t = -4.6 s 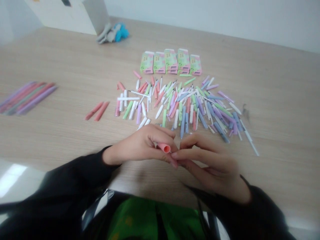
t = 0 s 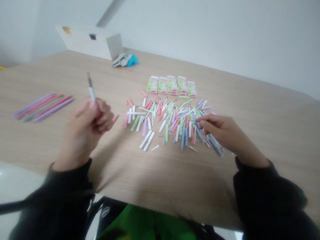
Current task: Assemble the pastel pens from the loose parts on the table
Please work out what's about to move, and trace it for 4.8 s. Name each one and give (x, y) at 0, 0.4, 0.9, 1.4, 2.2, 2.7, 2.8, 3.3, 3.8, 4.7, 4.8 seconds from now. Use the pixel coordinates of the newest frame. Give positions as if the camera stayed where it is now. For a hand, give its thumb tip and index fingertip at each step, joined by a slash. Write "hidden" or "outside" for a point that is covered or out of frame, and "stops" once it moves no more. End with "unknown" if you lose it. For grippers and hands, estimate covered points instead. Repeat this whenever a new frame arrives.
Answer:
pink pen upper barrel: (94, 108) (94, 131) (95, 134) (99, 135) (112, 140) (113, 141) (113, 141) (109, 140) (111, 140) (146, 142) (147, 142)
white ink refill: (92, 92) (93, 121) (97, 125) (102, 127) (118, 133) (119, 134) (119, 135) (114, 134) (117, 134) (151, 136) (152, 137)
pink pen lower barrel: hidden hidden hidden hidden hidden hidden hidden hidden (159, 104) (188, 124) (187, 130)
left hand: (105, 103)/(106, 114) (97, 127)/(100, 136) (99, 130)/(101, 142) (103, 131)/(102, 146) (118, 137)/(111, 151) (119, 139)/(115, 151) (119, 139)/(114, 152) (115, 137)/(109, 152) (116, 138)/(110, 151) (151, 139)/(145, 151) (151, 141)/(145, 151)
right hand: (198, 120)/(194, 122) (158, 108)/(152, 111) (145, 109)/(145, 110) (145, 109)/(145, 111) (128, 121)/(127, 124) (126, 125)/(124, 130) (124, 127)/(122, 133) (161, 100)/(158, 103) (160, 110)/(163, 109) (181, 121)/(181, 127) (180, 127)/(179, 134)

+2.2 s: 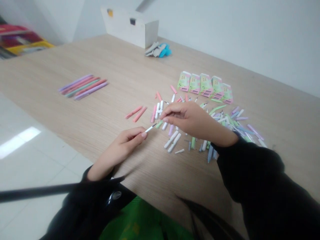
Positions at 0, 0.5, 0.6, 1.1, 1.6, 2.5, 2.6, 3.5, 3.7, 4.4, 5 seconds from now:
pink pen upper barrel: (142, 135) (143, 137) (143, 136) (140, 134) (142, 134) (177, 145) (177, 146) (184, 161) (183, 161) (186, 165) (182, 162)
white ink refill: (149, 129) (150, 130) (150, 131) (146, 129) (147, 129) (184, 141) (184, 141) (193, 157) (192, 157) hidden hidden
pink pen lower barrel: hidden hidden hidden hidden (189, 104) (240, 141) (232, 146) (228, 156) (222, 160) (211, 163) (204, 161)
left hand: (149, 134)/(140, 145) (150, 135)/(143, 147) (150, 136)/(143, 147) (147, 133)/(138, 146) (147, 134)/(138, 146) (183, 144)/(174, 155) (183, 146)/(173, 155) (193, 163)/(181, 171) (192, 165)/(185, 171) (197, 171)/(198, 173) (195, 163)/(188, 171)
right hand: (164, 119)/(161, 122) (160, 123)/(157, 128) (157, 125)/(154, 131) (195, 102)/(189, 103) (188, 112)/(191, 110) (233, 135)/(227, 141) (225, 141)/(218, 147) (220, 153)/(213, 158) (209, 161)/(207, 162) (202, 166)/(201, 165) (195, 171)/(199, 162)

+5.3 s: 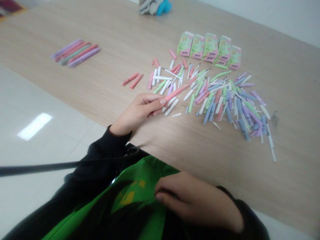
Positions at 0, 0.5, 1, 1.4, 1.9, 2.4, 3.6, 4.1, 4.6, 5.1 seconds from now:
pink pen upper barrel: (162, 102) (153, 100) (153, 101) (157, 99) (214, 97) (212, 116) (207, 111) (201, 116) (206, 110) (202, 114)
pink pen lower barrel: (178, 91) (166, 90) (166, 93) (168, 91) (229, 92) (235, 107) stops
left hand: (167, 101)/(158, 114) (158, 99)/(152, 111) (159, 100)/(150, 113) (162, 99)/(153, 112) (221, 97)/(202, 107) (222, 115)/(216, 124) (220, 106)/(216, 112) (213, 111)/(207, 121) (215, 107)/(205, 115) (216, 106)/(210, 117)

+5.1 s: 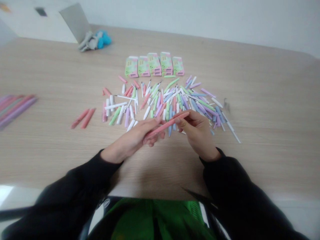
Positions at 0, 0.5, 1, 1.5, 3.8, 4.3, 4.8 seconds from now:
pink pen upper barrel: (156, 132) (157, 136) (166, 129) (164, 129) hidden hidden outside
pink pen lower barrel: (178, 119) (179, 120) (180, 118) (183, 119) hidden hidden outside
left hand: (165, 121)/(166, 131) (165, 127)/(160, 144) (170, 127)/(173, 133) (170, 126)/(170, 138) unknown
right hand: (173, 118)/(174, 120) (175, 117)/(176, 122) (175, 116)/(179, 122) (177, 116)/(179, 123) (168, 132)/(169, 132) (171, 129)/(169, 130) (173, 133)/(168, 134)

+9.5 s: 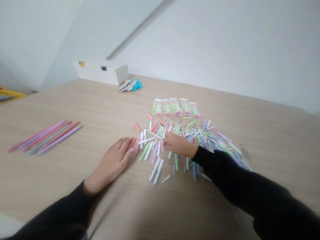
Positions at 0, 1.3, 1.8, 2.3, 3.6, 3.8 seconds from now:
left hand: (132, 148)/(134, 141) (171, 164)/(173, 168) (155, 153)/(152, 161) (152, 162)/(158, 163) (191, 185)/(190, 184) (194, 191)/(193, 190)
right hand: (166, 146)/(165, 148) (189, 135)/(188, 138) (216, 120)/(212, 120) (214, 125)/(210, 126) (211, 178)/(208, 176) (204, 178)/(202, 177)

